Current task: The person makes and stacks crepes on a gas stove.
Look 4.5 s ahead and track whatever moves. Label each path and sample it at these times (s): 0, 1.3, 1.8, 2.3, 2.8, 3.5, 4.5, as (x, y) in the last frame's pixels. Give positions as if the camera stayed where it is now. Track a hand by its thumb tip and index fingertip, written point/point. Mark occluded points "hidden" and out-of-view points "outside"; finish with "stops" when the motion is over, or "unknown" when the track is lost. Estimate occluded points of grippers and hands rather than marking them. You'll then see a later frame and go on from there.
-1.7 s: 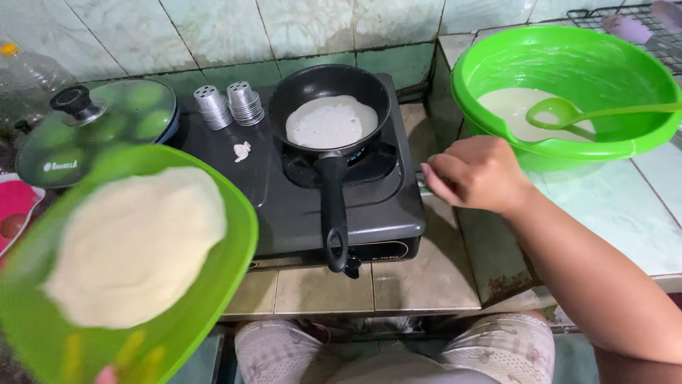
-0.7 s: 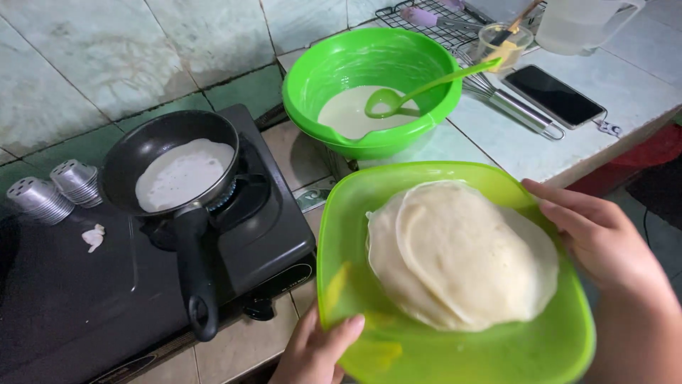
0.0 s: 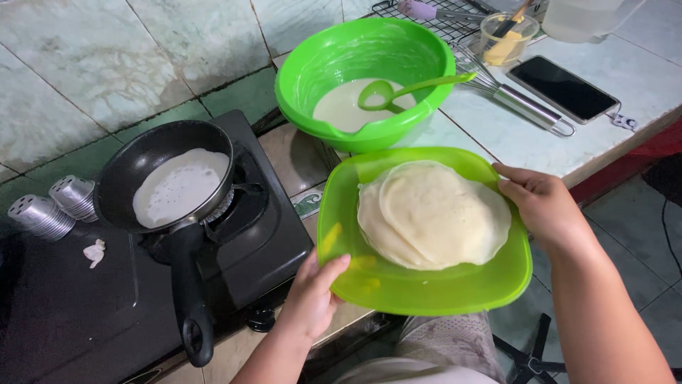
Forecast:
green square plate with crepe stack: (424, 230) (436, 214) stops
thin cooked crepe: (441, 213) (452, 201) (452, 198) (454, 194) (455, 192) (453, 198) (455, 206)
left hand: (343, 258)/(348, 240) (401, 165)/(395, 162) (415, 161)/(408, 156) (424, 169)/(417, 163) (414, 166)/(407, 165) (459, 156)/(451, 142) (470, 162)/(453, 158)
right hand: (500, 180)/(491, 168) (453, 152)/(451, 147) (467, 146)/(466, 140) (481, 142)/(483, 134) (473, 145)/(470, 143) (478, 153)/(475, 150) (525, 178)/(515, 159)

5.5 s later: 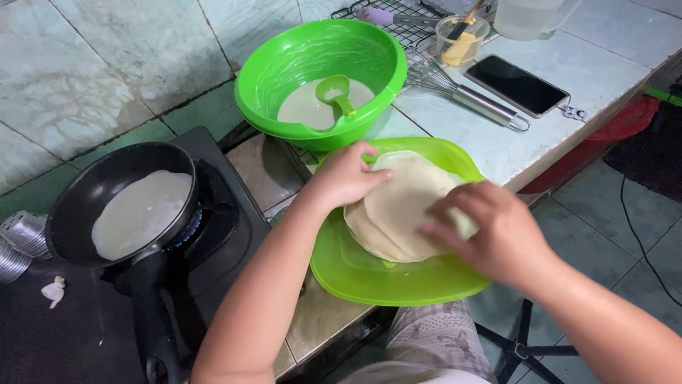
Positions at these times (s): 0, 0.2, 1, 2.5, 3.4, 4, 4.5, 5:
thin cooked crepe: (416, 203) (417, 202) (425, 198) (450, 155) (393, 146) (398, 211) stops
left hand: (392, 173)/(373, 152) (385, 185)/(369, 156) (384, 188)/(386, 178) (403, 124)/(406, 120) (338, 144)/(337, 136) (354, 253)/(359, 241) (339, 186)/(335, 176) (352, 179)/(349, 180)
right hand: (429, 226)/(438, 206) (399, 256)/(415, 233) (399, 236)/(407, 223) (484, 133)/(487, 129) (434, 128)/(436, 124) (449, 255)/(435, 239) (451, 175)/(447, 162) (426, 173)/(433, 171)

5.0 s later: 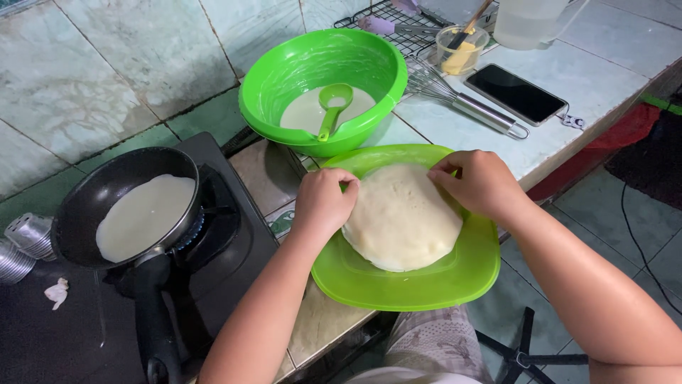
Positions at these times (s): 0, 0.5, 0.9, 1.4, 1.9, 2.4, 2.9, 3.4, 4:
thin cooked crepe: (402, 215) (403, 214) (402, 214) (405, 214) (407, 207) (409, 202) (406, 212) stops
left hand: (358, 181)/(355, 183) (359, 176)/(356, 178) (370, 184)/(358, 170) (368, 177)/(364, 177) (368, 175)/(366, 167) (366, 167)/(366, 162) (374, 173)/(367, 172) (354, 170)/(348, 171) (327, 234)/(331, 233)
right hand: (431, 177)/(438, 174) (434, 169)/(435, 169) (429, 177)/(428, 170) (425, 178)/(428, 181) (443, 178)/(441, 174) (454, 162)/(448, 167) (443, 176)/(441, 169) (448, 182)/(447, 173) (494, 208)/(488, 202)

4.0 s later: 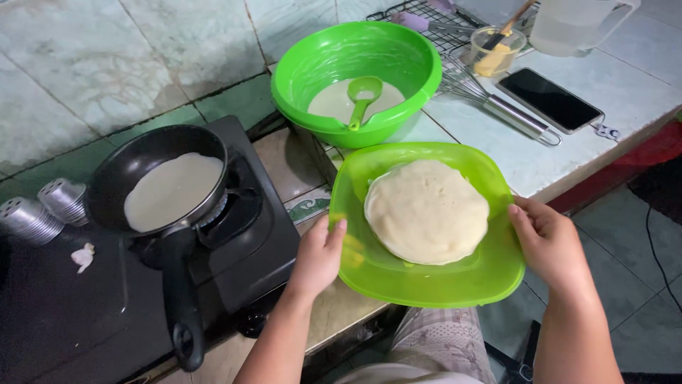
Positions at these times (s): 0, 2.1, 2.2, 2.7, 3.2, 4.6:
green square plate with crepe stack: (426, 224) outside outside outside (29, 310) (29, 310)
thin cooked crepe: (427, 210) (54, 369) (52, 371) (46, 363) (48, 331) (48, 331)
large green mixing bowl: (356, 83) (356, 83) (356, 83) (348, 96) (339, 96) (344, 86)
green plastic ladle: (361, 103) (361, 103) (361, 103) (361, 103) (361, 103) (375, 62)
left hand: (345, 223)/(348, 223) outside outside outside unknown
right hand: (514, 209)/(507, 204) (448, 39)/(453, 79) (445, 33)/(449, 72) (409, 64)/(409, 55) (380, 64)/(384, 66) (369, 52)/(371, 39)

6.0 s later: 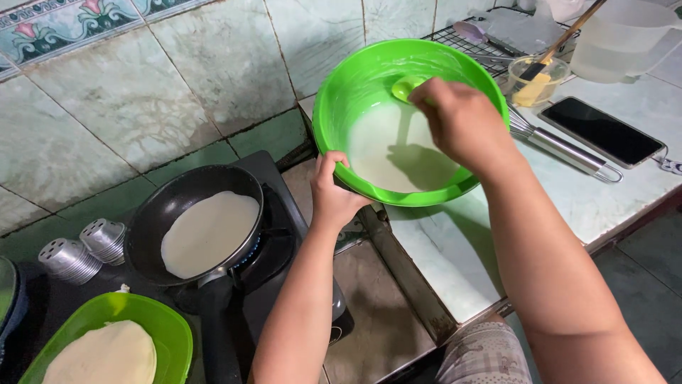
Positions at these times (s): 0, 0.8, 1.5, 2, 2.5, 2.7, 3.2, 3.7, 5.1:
green plastic ladle: (418, 93) (411, 129) (431, 94) (446, 97) (386, 120) (394, 140) (417, 101) (429, 104) (473, 109)
right hand: (425, 105)/(423, 96) (430, 118)/(434, 107) (448, 92)/(459, 80) (449, 85)/(464, 76) (395, 131)/(396, 117) (410, 135)/(413, 121) (418, 107)/(423, 96) (441, 93)/(450, 85) (483, 72)/(495, 67)

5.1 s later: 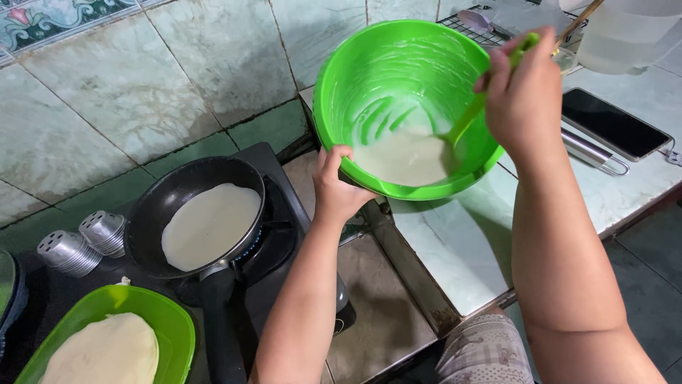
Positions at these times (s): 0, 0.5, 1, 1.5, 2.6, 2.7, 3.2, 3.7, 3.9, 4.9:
green plastic ladle: (482, 98) (453, 98) (434, 84) (401, 90) (444, 104) (444, 88) (450, 92) (430, 80) (398, 90) (482, 101)
right hand: (493, 60)/(506, 54) (505, 50)/(507, 55) (474, 64)/(496, 58) (425, 88)/(445, 78) (474, 66)/(491, 62) (485, 60)/(501, 57) (483, 58)/(502, 54) (440, 75)/(451, 62) (411, 94)/(420, 84) (504, 59)/(512, 58)

